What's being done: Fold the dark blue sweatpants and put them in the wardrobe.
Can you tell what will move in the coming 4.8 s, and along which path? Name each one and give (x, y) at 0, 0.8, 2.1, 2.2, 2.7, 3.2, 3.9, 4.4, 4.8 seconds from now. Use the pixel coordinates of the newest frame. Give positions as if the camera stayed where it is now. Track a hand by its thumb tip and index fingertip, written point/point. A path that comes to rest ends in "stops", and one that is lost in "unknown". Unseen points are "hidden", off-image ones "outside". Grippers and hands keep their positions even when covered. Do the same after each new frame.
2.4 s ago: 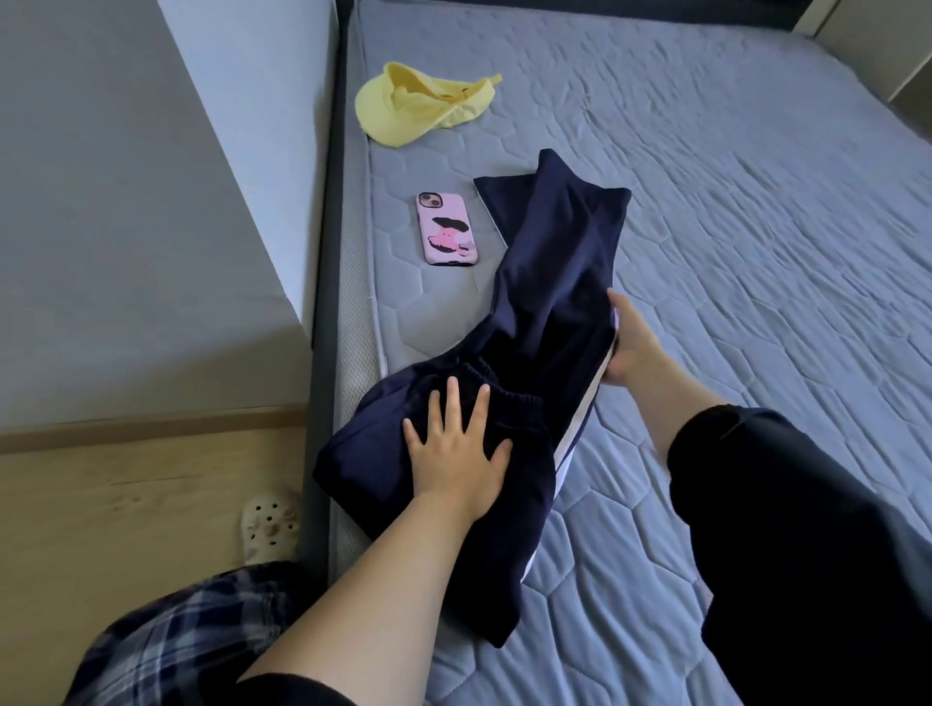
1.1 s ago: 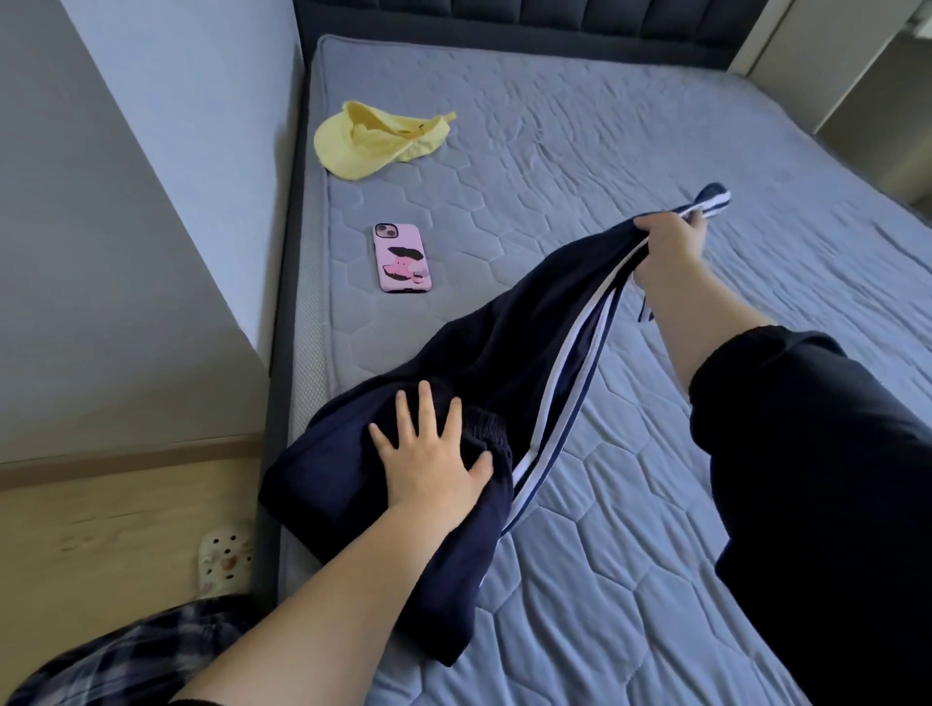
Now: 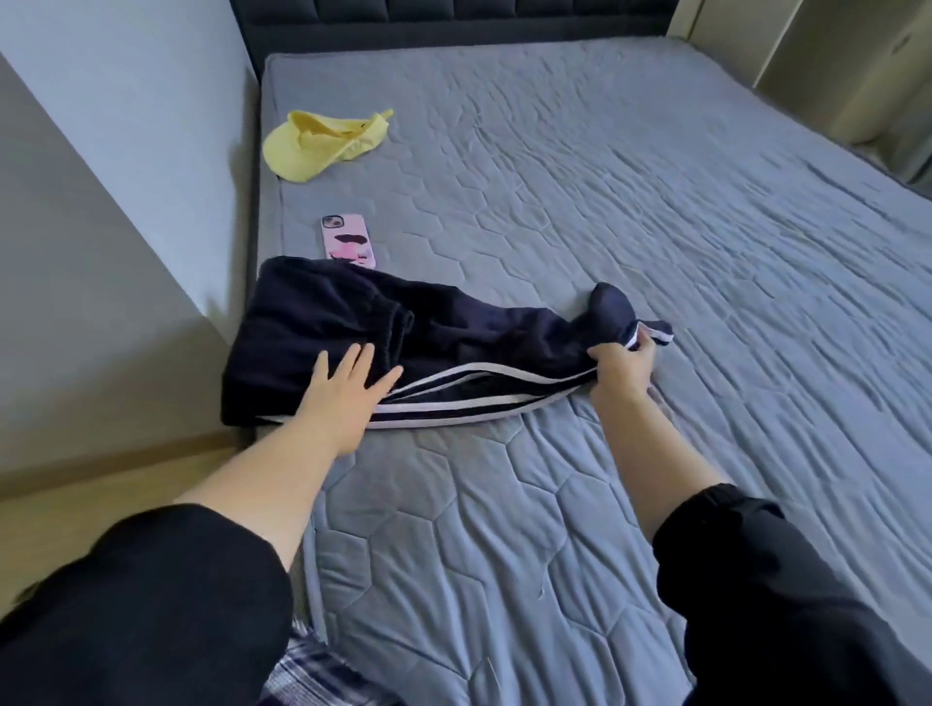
dark blue sweatpants: (430, 342) (472, 362) (474, 374) (478, 376) (503, 386) (483, 383) (488, 376) (529, 375) (524, 374)
left hand: (346, 413)/(398, 361) (448, 446)/(461, 417) (512, 465)/(519, 413) (506, 462)/(500, 406) (353, 440)/(359, 408) (255, 372)/(248, 372) (298, 334)/(277, 329) (402, 363)/(420, 356) (429, 390)/(424, 385)
right hand: (591, 349)/(628, 326) (738, 452)/(752, 453) (684, 432)/(719, 386) (611, 412)/(623, 373) (463, 431)/(465, 393) (367, 373)/(366, 327) (408, 349)/(411, 342) (546, 342)/(546, 355) (506, 360)/(515, 364)

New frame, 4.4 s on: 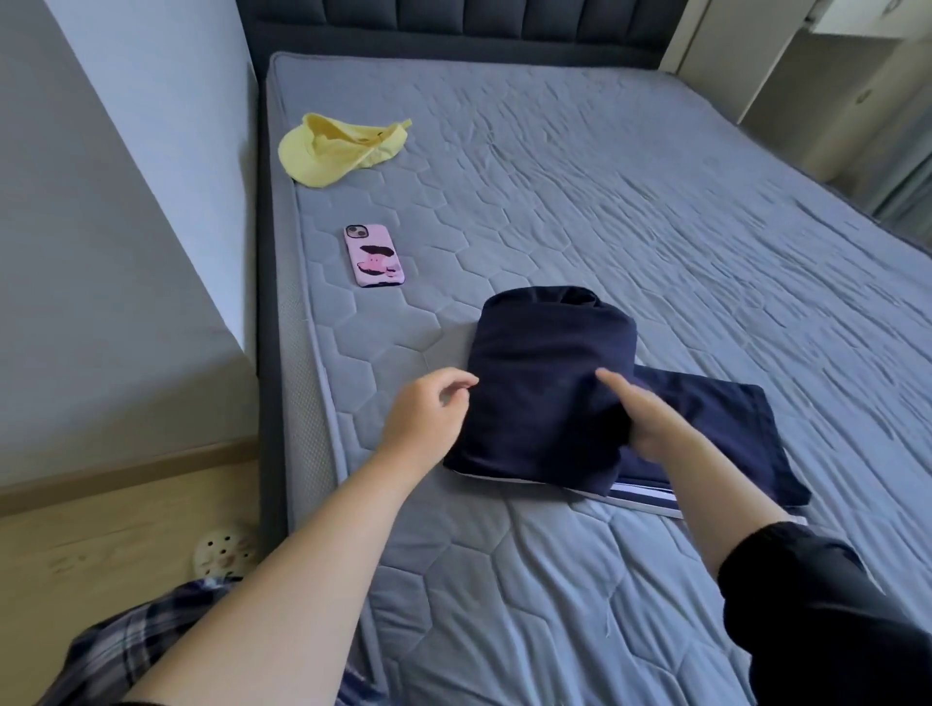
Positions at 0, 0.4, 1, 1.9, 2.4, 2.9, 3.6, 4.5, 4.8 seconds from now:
dark blue sweatpants: (582, 400) (571, 398) (466, 405) (465, 403) (440, 385) (523, 414) (523, 416) (428, 434) (435, 439)
left hand: (460, 386)/(477, 378) (477, 413)/(467, 406) (343, 433)/(334, 430) (354, 382)/(335, 381) (378, 349)/(356, 330) (486, 432)/(465, 388) (473, 422)/(462, 403) (459, 429)/(420, 380) (436, 409)/(401, 369)
right hand: (594, 366)/(587, 378) (551, 383)/(556, 387) (456, 389)/(461, 395) (443, 406)/(449, 391) (432, 405)/(419, 396) (565, 399)/(563, 407) (572, 423)/(571, 427) (485, 377)/(503, 398) (498, 375)/(499, 380)

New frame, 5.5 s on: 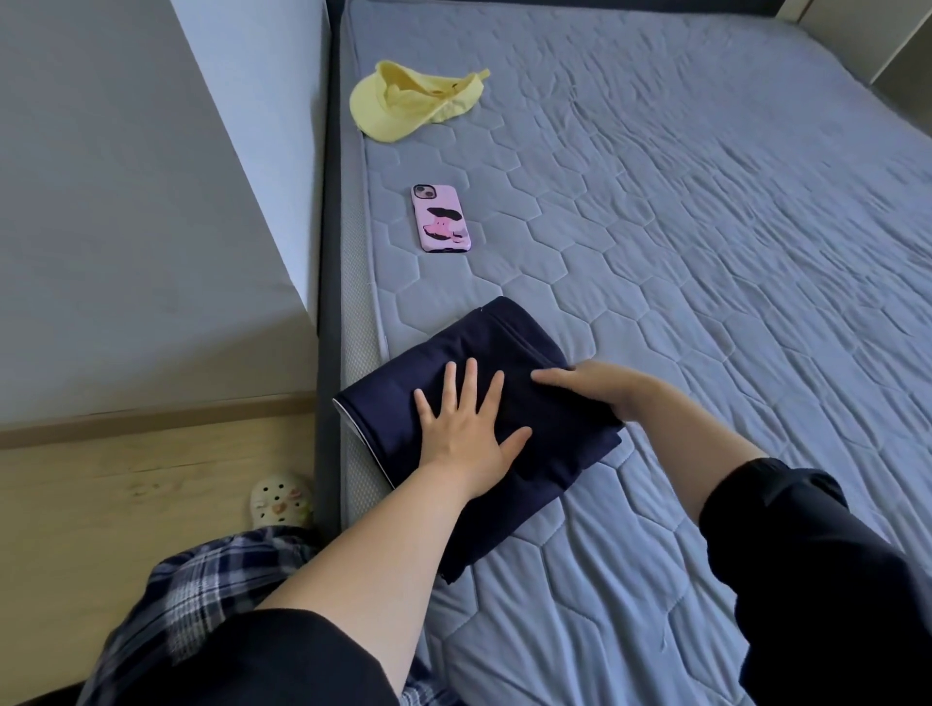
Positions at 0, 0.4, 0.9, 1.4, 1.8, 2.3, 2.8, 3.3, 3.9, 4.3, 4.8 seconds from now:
dark blue sweatpants: (488, 422) (496, 427) (486, 415) hidden outside hidden hidden hidden hidden hidden hidden
left hand: (524, 422)/(494, 366) (517, 433)/(495, 373) (438, 351)/(430, 332) outside/(35, 505) outside unknown
right hand: (528, 375)/(542, 393) (529, 413)/(532, 415) (499, 355)/(508, 354) outside outside unknown

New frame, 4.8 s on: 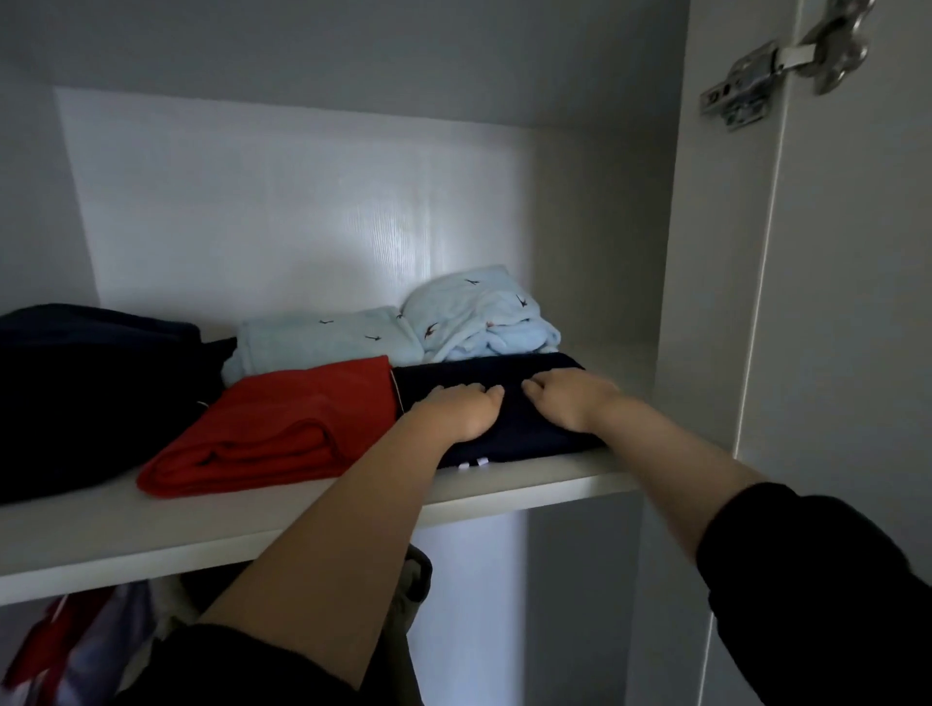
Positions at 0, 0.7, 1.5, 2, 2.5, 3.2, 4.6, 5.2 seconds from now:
dark blue sweatpants: (507, 408) (513, 411) outside outside hidden hidden hidden hidden
white wardrobe door: (845, 349) (845, 349) outside outside outside (525, 673) outside outside
left hand: (497, 385)/(483, 392) (535, 424)/(519, 378) unknown
right hand: (522, 381)/(530, 400) (586, 437)/(586, 405) unknown

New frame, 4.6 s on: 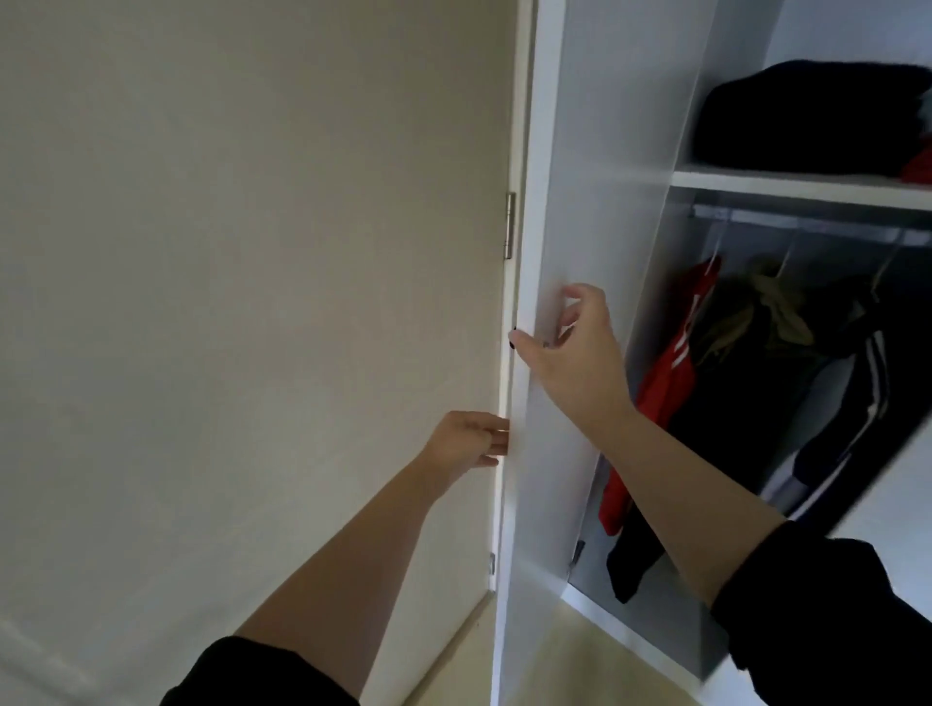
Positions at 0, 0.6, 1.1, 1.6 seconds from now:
white wardrobe door: (597, 277) (790, 303) (784, 255) (764, 258)
left hand: (478, 450)/(512, 432) (815, 419)/(811, 358) (904, 360)/outside (889, 353)/(912, 259)
right hand: (509, 329)/(559, 290) outside outside outside

